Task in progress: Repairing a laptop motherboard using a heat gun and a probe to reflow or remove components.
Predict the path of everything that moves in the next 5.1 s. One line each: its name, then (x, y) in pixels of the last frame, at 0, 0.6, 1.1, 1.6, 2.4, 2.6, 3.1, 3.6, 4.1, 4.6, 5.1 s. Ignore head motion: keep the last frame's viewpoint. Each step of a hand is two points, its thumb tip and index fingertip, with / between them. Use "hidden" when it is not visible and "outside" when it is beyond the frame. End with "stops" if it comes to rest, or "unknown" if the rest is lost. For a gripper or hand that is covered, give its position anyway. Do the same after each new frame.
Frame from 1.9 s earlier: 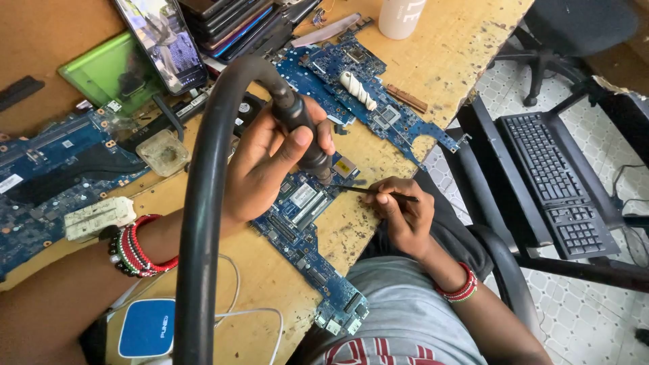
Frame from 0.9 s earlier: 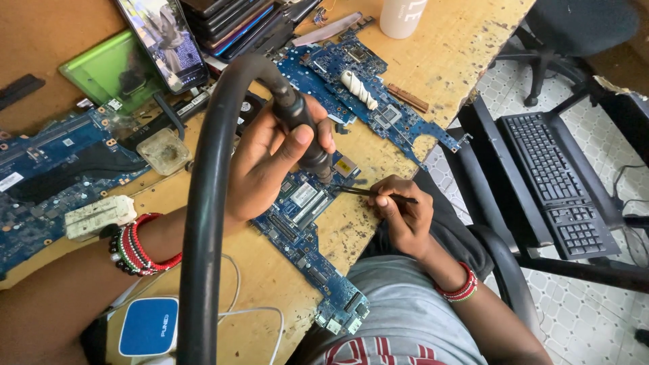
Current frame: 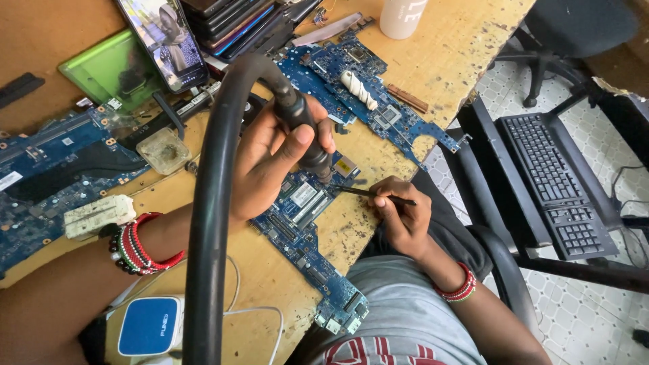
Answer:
right hand: (383, 198)/(381, 196) (381, 200)/(380, 197) (380, 200)/(381, 197) (381, 199)/(380, 198) (382, 198)/(382, 196) (380, 199)/(381, 196) (377, 203)/(377, 201) (374, 206)/(375, 206) (381, 203)/(379, 206) (379, 204)/(375, 208) (377, 205)/(374, 208)

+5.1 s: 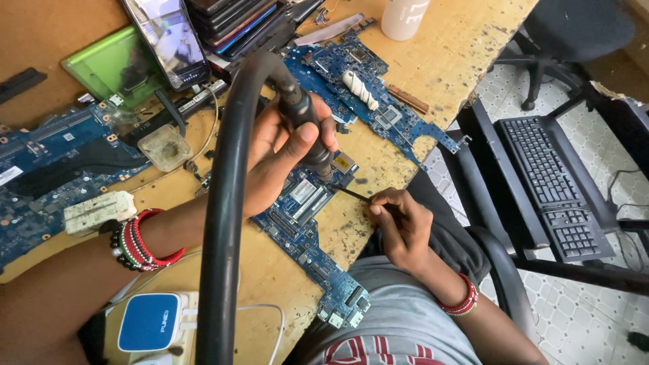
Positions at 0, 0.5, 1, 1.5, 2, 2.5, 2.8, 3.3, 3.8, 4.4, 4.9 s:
black tweezers: (369, 200) (368, 201) (371, 198) (371, 197) (368, 198) (369, 199) (368, 199) (367, 200) (375, 192) (377, 189) (378, 187)
right hand: (378, 205)/(375, 208) (377, 207)/(376, 208) (381, 204)/(380, 206) (384, 203)/(380, 203) (378, 203)/(375, 203) (378, 203)/(374, 205) (378, 206)/(374, 205) (377, 207)/(373, 207) (386, 204)/(375, 200) (381, 199)/(374, 192) (382, 198)/(376, 192)

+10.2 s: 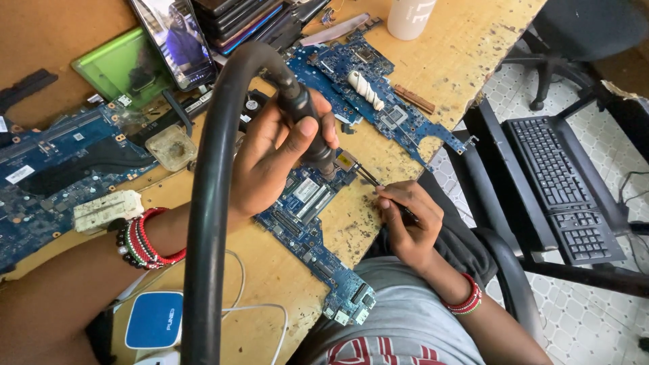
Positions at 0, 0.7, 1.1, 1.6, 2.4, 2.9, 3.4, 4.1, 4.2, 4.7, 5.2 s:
black tweezers: (382, 189) (382, 189) (381, 189) (382, 189) (386, 189) (386, 182) (381, 181) (372, 197) (372, 199) (365, 200) (363, 200)
right hand: (385, 198)/(378, 193) (385, 199)/(378, 194) (386, 199)/(378, 194) (386, 199)/(378, 194) (390, 198)/(385, 190) (391, 192)/(385, 184) (375, 180)/(377, 181) (363, 191)/(370, 198) (360, 193)/(367, 201) (357, 196)/(365, 205) (355, 197)/(365, 206)

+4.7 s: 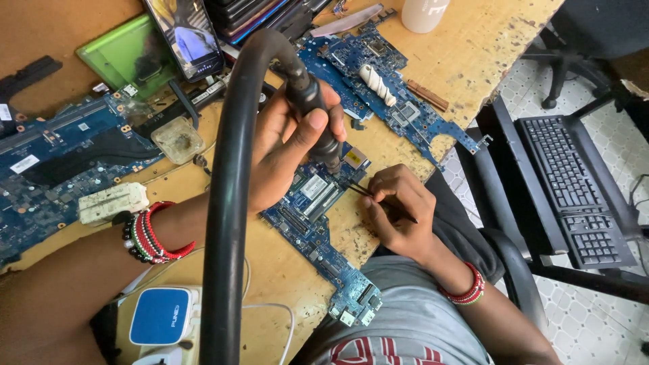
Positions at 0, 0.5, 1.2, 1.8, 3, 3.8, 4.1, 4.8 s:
black tweezers: (376, 199) (373, 199) (372, 198) (372, 199) (382, 199) (426, 171) stops
right hand: (368, 194)/(376, 204) (366, 195)/(376, 205) (365, 196)/(373, 205) (364, 196)/(372, 208) (372, 197)/(378, 199) (422, 173)/(423, 172) stops

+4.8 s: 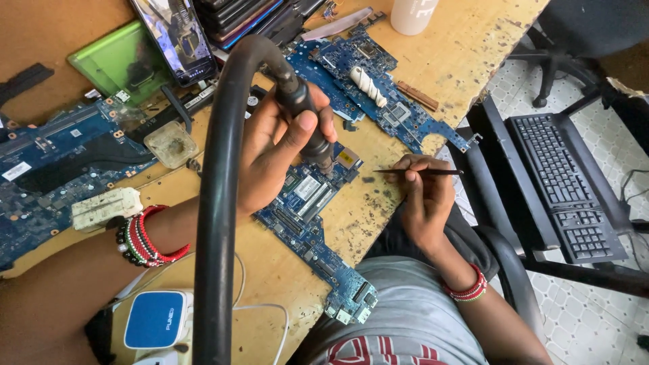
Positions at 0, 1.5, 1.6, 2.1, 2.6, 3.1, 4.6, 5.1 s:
black tweezers: (418, 171) (425, 173) (427, 173) (426, 173) (423, 174) (424, 175) (402, 196) (405, 194)
right hand: (413, 173)/(414, 172) (420, 172)/(421, 174) (422, 172)/(421, 173) (420, 173)/(420, 173) (418, 174)/(419, 174) (418, 174)/(419, 175) (395, 196)/(394, 198) (399, 195)/(398, 194)

